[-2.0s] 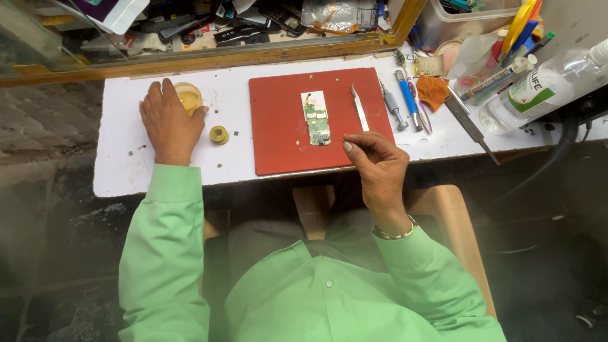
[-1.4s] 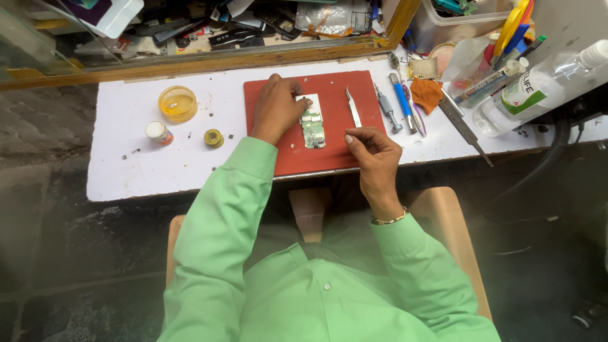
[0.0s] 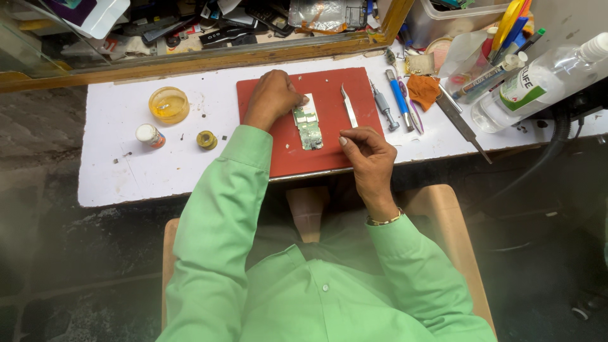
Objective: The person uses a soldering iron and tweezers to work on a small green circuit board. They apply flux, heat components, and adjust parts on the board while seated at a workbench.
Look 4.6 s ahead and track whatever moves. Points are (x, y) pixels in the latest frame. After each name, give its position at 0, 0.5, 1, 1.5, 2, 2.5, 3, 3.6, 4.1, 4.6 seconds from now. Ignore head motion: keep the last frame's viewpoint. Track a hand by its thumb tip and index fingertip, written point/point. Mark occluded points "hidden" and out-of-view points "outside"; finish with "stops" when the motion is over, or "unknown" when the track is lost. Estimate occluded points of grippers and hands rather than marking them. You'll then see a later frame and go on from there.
small scalpel blade: hidden (332, 139) hidden hidden hidden (323, 143) (319, 129) stops
left hand: (304, 103)/(289, 100) (304, 105)/(290, 95) (313, 123)/(291, 94) (314, 125)/(296, 92) (312, 108)/(300, 82) (313, 109)/(311, 86) (314, 109)/(313, 80) (315, 114)/(316, 81) stops
right hand: (342, 140)/(343, 133) (335, 143)/(334, 138) (323, 152)/(320, 149) (323, 153)/(319, 151) (324, 153)/(320, 151) (330, 144)/(329, 138) (325, 132)/(324, 126) stops

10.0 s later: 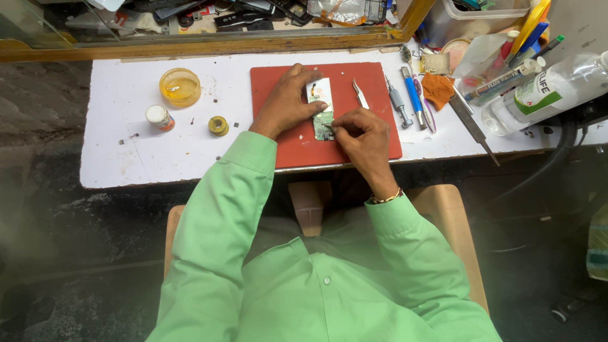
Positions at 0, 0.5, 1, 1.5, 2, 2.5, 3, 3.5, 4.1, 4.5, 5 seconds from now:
round yellow flux container: (181, 87) (181, 87) (182, 75) (281, 117) (288, 124) (289, 126) (289, 126) (269, 110) (187, 84) stops
small scalpel blade: (330, 125) (339, 115) (339, 115) (325, 125) hidden hidden hidden (328, 126) (341, 120) (342, 123) (336, 128)
left hand: (325, 108)/(320, 78) (269, 65)/(237, 43) (209, 89)/(163, 50) (284, 136)/(293, 89) (295, 136)/(313, 102) (290, 137)/(317, 105) (289, 138)/(318, 107) (273, 129)/(272, 82) (205, 93)/(178, 61) (225, 110)/(207, 85) (246, 117)/(237, 103)
right hand: (338, 127)/(335, 123) (344, 118)/(343, 115) (344, 117)/(343, 114) (334, 130)/(333, 124) (323, 129)/(321, 122) (322, 133)/(318, 125) (321, 130)/(321, 124) (333, 129)/(332, 120) (349, 125)/(349, 117) (349, 128)/(348, 120) (344, 129)/(343, 123)

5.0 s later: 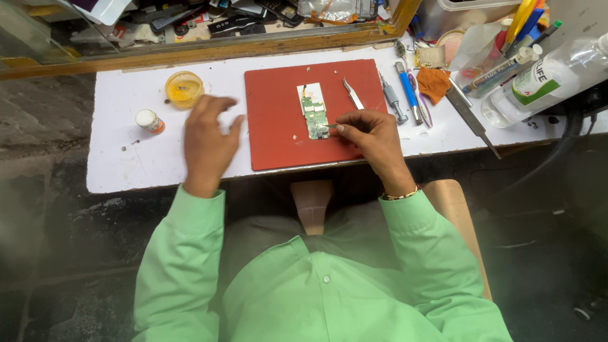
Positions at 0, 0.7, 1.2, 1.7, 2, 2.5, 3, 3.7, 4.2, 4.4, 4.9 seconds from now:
left hand: (242, 119)/(233, 105) (312, 99)/(298, 88) (318, 108)/(301, 89) (320, 94)/(307, 76) (319, 92)/(311, 73) stops

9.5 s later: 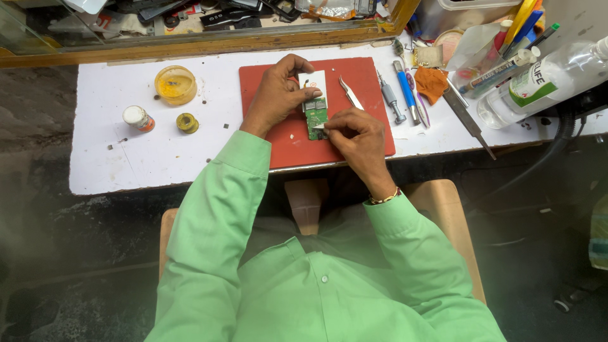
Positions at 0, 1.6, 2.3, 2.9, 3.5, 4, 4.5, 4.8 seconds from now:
green and white circuit board: (314, 105) (303, 109) (307, 105) (309, 103) stops
small scalpel blade: (321, 126) (347, 106) stops
corded soldering iron: hidden hidden hidden (385, 130) (380, 164) (396, 142) (371, 131) (359, 151)
left hand: (318, 93)/(310, 73) (299, 102)/(301, 78) (311, 107)/(305, 72) (313, 104)/(311, 73) stops
right hand: (330, 129)/(327, 124) outside (588, 159)/(584, 145) (382, 129)/(383, 125) (376, 165)/(379, 157) (415, 150)/(398, 136) (359, 131)/(362, 125) (350, 145)/(355, 140)

